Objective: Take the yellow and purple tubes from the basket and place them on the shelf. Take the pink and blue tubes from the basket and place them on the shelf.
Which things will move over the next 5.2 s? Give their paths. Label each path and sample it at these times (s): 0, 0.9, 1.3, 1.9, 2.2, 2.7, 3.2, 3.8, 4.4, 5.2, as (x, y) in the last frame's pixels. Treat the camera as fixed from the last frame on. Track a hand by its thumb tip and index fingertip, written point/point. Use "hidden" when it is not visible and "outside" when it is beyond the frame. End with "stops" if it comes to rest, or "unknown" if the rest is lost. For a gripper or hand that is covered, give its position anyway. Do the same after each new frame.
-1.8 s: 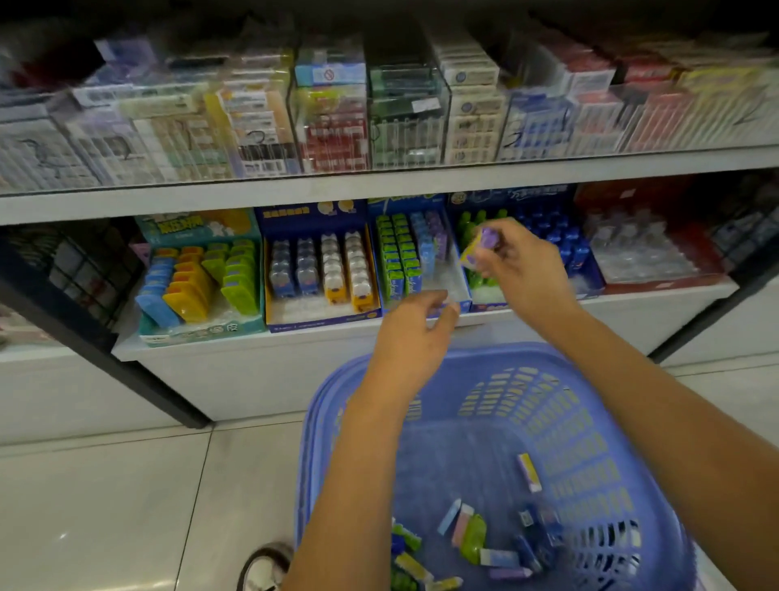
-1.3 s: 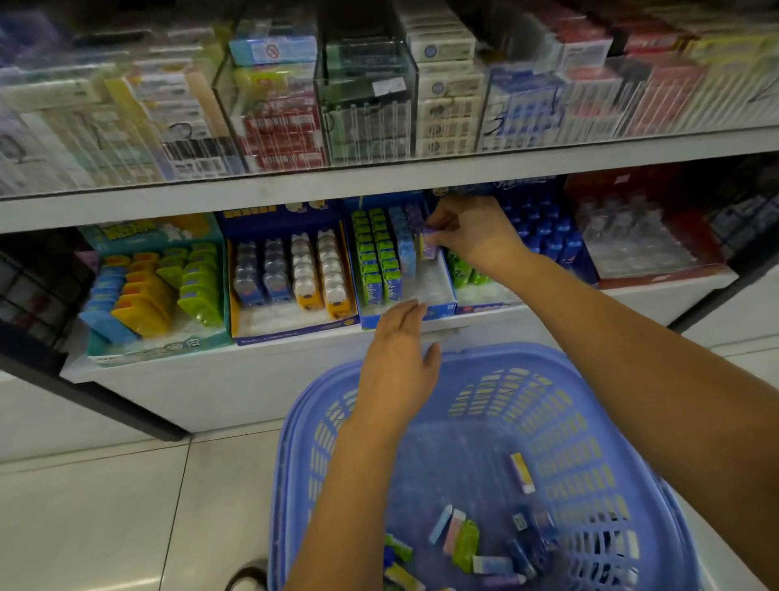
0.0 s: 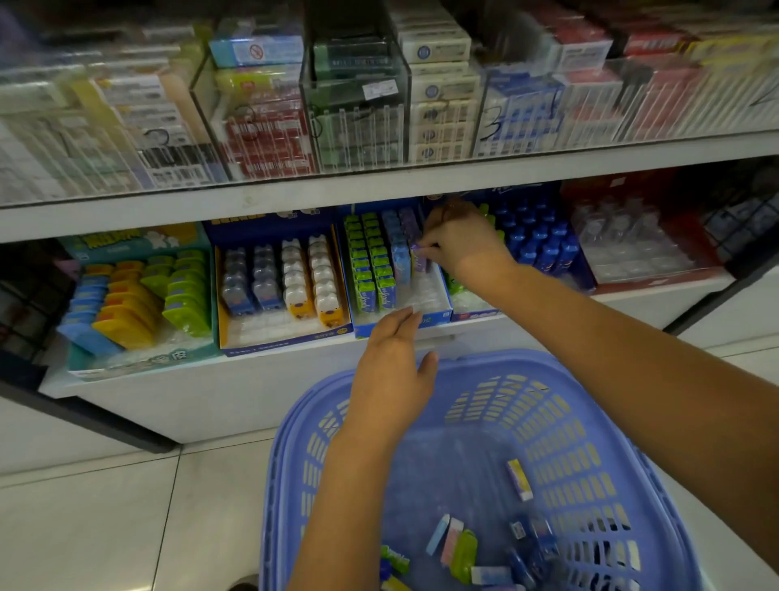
yellow and purple tube: (520, 479) (482, 460) (466, 452) (435, 365) (434, 255) (420, 265) stops
pink and blue tube: (437, 534) (437, 534) (442, 527) (434, 408) (415, 353) (385, 341) (420, 301) (405, 272) stops
left hand: (433, 343)/(417, 298) (388, 547)/(383, 536) (439, 536)/(423, 524) (433, 411)/(438, 417) (408, 355)/(418, 357) (403, 342)/(396, 337) (416, 330)/(414, 308) (413, 346)/(393, 300) (433, 480)/(440, 471) (453, 527)/(446, 528)
right hand: (417, 239)/(421, 237) (508, 467)/(511, 438) (466, 445)/(459, 441) (445, 355)/(433, 346) (440, 249)/(445, 240) (424, 259)/(425, 250) (414, 297)/(417, 279) (408, 272)/(408, 261) (481, 501)/(484, 494) (500, 560)/(511, 559)

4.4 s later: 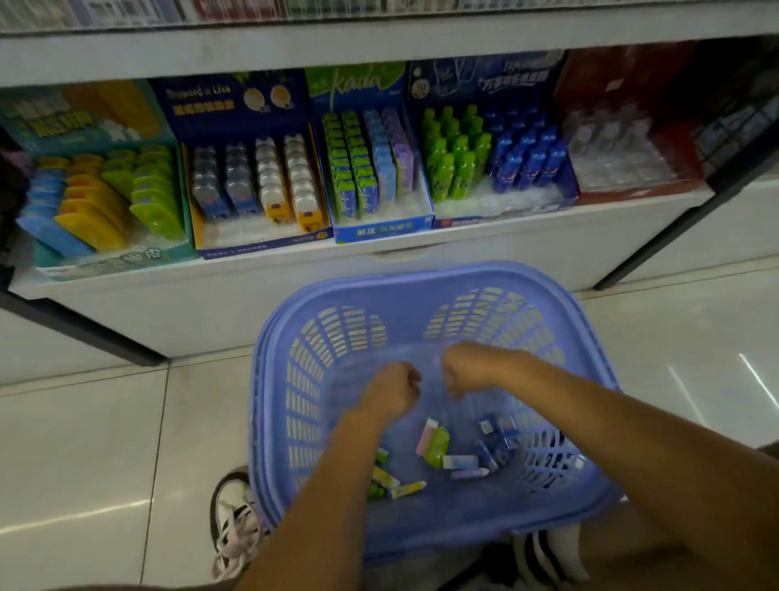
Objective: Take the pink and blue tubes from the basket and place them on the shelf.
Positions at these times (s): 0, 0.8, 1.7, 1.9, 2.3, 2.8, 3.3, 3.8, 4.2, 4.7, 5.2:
pink and blue tube: (427, 436) (439, 432) (415, 283) (397, 274) (386, 254) (378, 241) (397, 181) (389, 194) stops
pink and blue tube: (460, 462) (460, 451) (428, 194) (397, 179) (390, 190) (389, 185) hidden hidden hidden hidden hidden
left hand: (411, 383)/(418, 376) (429, 426)/(423, 427) (412, 266)/(429, 276) (393, 253)/(404, 266) (393, 263)/(396, 245) (394, 241)/(382, 243) (391, 236)/(385, 214) (379, 247)/(377, 218) (381, 253)/(377, 219) (385, 252)/(379, 211) (458, 451)/(461, 438)
right hand: (455, 397)/(457, 392) (470, 449)/(478, 448) (440, 185)/(446, 175) (401, 170)/(401, 156) (397, 183)/(399, 170) (397, 251)/(372, 220) (400, 175)/(396, 155) (391, 191)/(395, 176) (392, 197)/(395, 184) (395, 197)/(401, 177) (495, 424)/(484, 403)

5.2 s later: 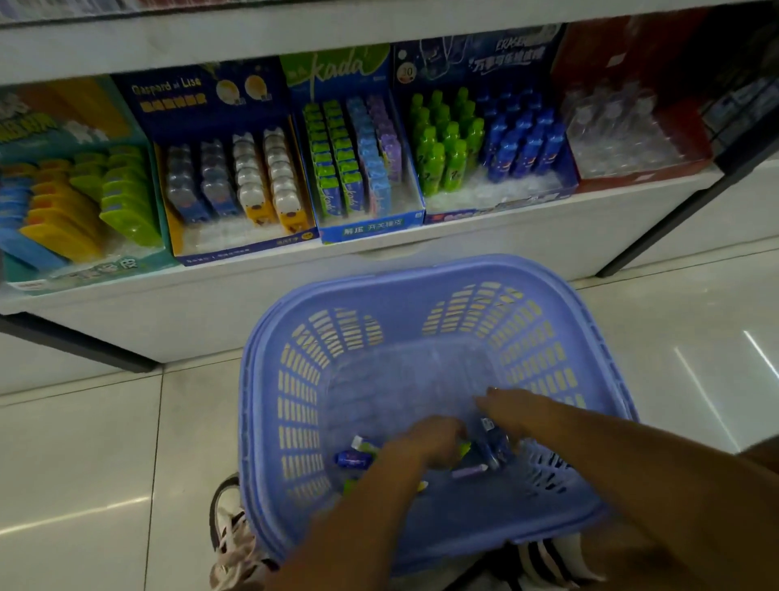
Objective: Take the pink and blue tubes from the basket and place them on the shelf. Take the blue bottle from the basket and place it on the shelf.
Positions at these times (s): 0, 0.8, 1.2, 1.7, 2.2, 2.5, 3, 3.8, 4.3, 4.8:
blue bottle with clear cap: (491, 429) (464, 373) (449, 270) (266, 169) (186, 211) (184, 216) stops
blue bottle with clear cap: (500, 451) (445, 389) (395, 304) (224, 260) (138, 281) (157, 275) (222, 194) (226, 209) (221, 213) (221, 213)
left hand: (459, 450)/(461, 436) (454, 372)/(456, 386) (388, 294)/(406, 287) (218, 231)/(229, 230) (128, 261)/(136, 251) (152, 264)/(140, 238) (240, 255)/(222, 227) (237, 259)/(228, 231) (419, 458)/(430, 435) (479, 437)/(476, 429)
right hand: (496, 421)/(485, 399) (461, 390)/(456, 383) (444, 281)/(432, 262) (273, 172)/(253, 160) (186, 205)/(178, 188) (174, 204)/(173, 190) (216, 185)/(214, 167) (214, 214)/(215, 180) (509, 450)/(501, 421) (507, 428)/(513, 421)

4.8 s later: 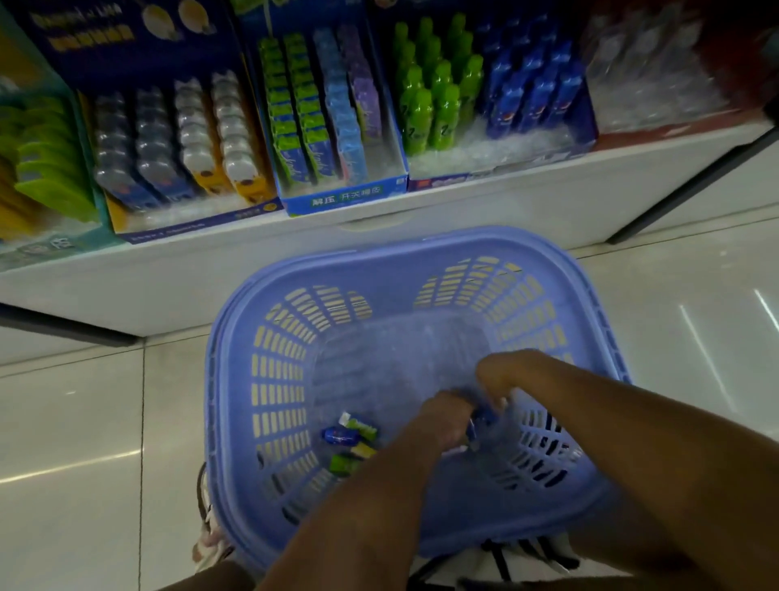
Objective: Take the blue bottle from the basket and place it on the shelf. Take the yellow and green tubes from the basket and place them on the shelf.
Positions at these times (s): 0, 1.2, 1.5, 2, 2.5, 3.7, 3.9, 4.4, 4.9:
blue bottle with clear cap: (487, 412) (160, 188) (153, 196) hidden hidden (170, 197) stops
blue bottle with clear cap: (470, 429) (77, 280) (80, 273) (79, 238) (124, 204) stops
flat lime green case: (439, 438) (439, 438) (439, 438) (439, 438) (439, 438) (439, 438) (439, 438) (431, 435) (410, 371)
yellow and purple tube: (398, 467) (398, 467) (398, 467) (398, 467) (398, 467) (398, 467) (398, 467) (399, 466) (381, 381)
left hand: (469, 415)/(467, 406) (70, 269)/(88, 267) (69, 266)/(96, 259) (79, 247)/(93, 230) (150, 257)/(117, 219) (393, 466)/(394, 446) (397, 479)/(391, 451) (413, 460)/(399, 452) (400, 372)/(396, 381)
right hand: (498, 406)/(505, 401) (162, 184)/(156, 159) (152, 192)/(153, 169) (73, 202)/(83, 181) (112, 194)/(119, 175) (450, 454)/(432, 408) (429, 424)/(426, 407) (447, 424)/(438, 413) (410, 375)/(405, 367)

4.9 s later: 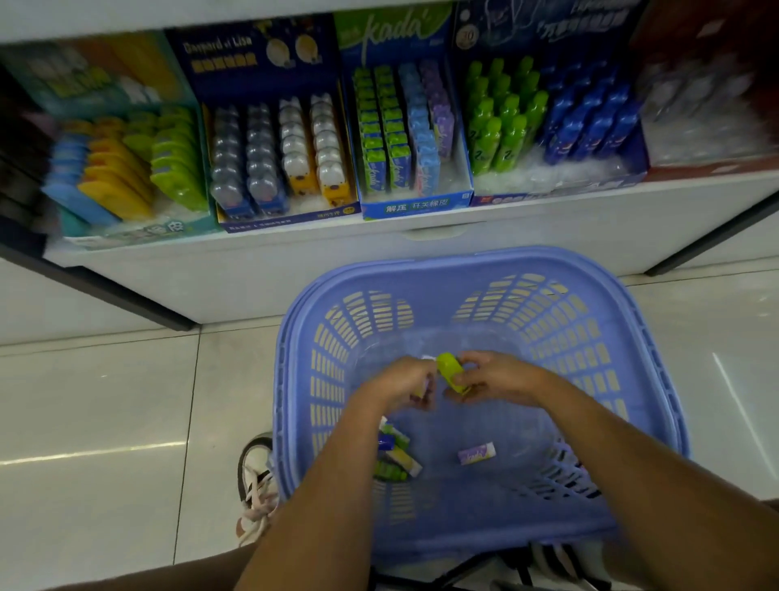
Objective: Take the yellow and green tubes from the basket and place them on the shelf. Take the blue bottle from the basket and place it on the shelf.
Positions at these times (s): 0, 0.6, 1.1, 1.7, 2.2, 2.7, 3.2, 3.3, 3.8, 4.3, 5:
flat lime green case: (453, 373) (183, 157) (135, 160) (147, 171) (145, 156) stops
yellow and purple tube: (422, 381) (204, 268) (109, 271) (112, 253) (289, 211) (447, 124) (447, 143) stops
green and blue tube: (394, 433) (394, 433) (394, 433) (394, 433) (394, 433) (394, 433) (394, 433) (394, 433) (394, 433) (400, 425) (427, 246)
dark blue soda-shaped bottle: (385, 442) (385, 442) (385, 442) (385, 442) (385, 442) (385, 442) (385, 442) (385, 442) (385, 442) (385, 443) (375, 296)
left hand: (441, 375)/(438, 382) (198, 234)/(215, 242) (114, 258)/(114, 235) (102, 247)/(102, 244) (271, 191)/(287, 205) (422, 231)/(406, 173) (419, 234)/(407, 172) (419, 234)/(407, 174) (386, 414)/(388, 398) (384, 428)/(377, 416) (378, 271)/(400, 296)
right hand: (451, 379)/(445, 371) (205, 160)/(196, 119) (140, 149)/(133, 131) (126, 151)/(156, 134) (281, 224)/(265, 198) (465, 120)/(456, 110) (446, 135)/(437, 122) (445, 134)/(438, 122) (445, 396)/(438, 379) (393, 412)/(391, 405) (443, 244)/(441, 230)

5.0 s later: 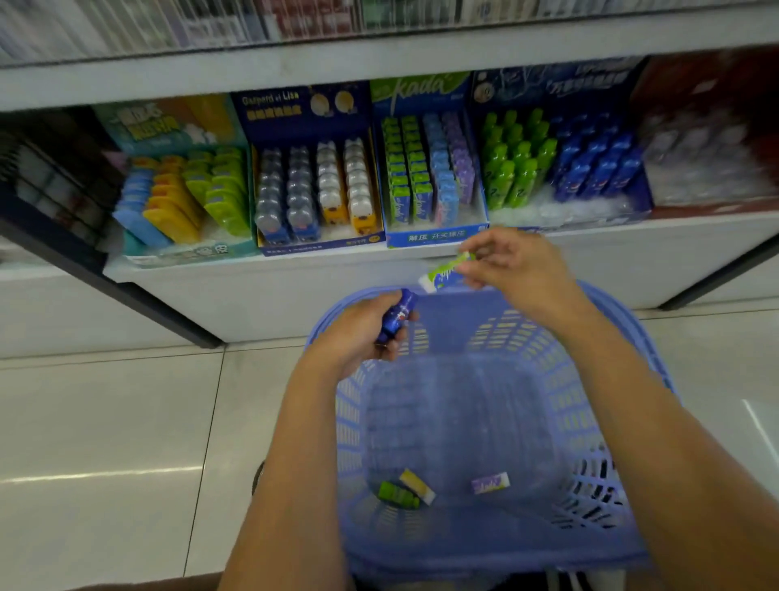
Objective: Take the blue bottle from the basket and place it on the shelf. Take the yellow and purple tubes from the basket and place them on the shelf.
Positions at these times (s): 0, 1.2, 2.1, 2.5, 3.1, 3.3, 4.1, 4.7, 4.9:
green and blue tube: (446, 272) (425, 210) stops
dark blue soda-shaped bottle: (396, 317) (491, 239) (584, 184) (581, 194) stops
yellow and purple tube: (491, 484) (491, 484) (491, 484) (491, 484) (491, 484) (491, 484) (478, 374) (471, 183) (468, 181)
yellow and purple tube: (417, 486) (417, 486) (417, 486) (417, 486) (417, 486) (417, 486) (457, 388) (406, 254) (411, 259)
left hand: (399, 293)/(419, 318) (495, 257)/(492, 228) (557, 258)/(550, 202) (556, 259)/(548, 203) (424, 428)/(433, 418) (415, 476)/(412, 461) (461, 397)/(454, 403) (389, 255)/(421, 264) (396, 262)/(423, 266)
right hand: (460, 270)/(458, 258) (510, 226)/(496, 236) (587, 190)/(580, 163) (581, 197)/(578, 170) (483, 419)/(471, 401) (493, 473)/(481, 455) (470, 381)/(470, 377) (475, 182)/(475, 166) (470, 181)/(478, 168)

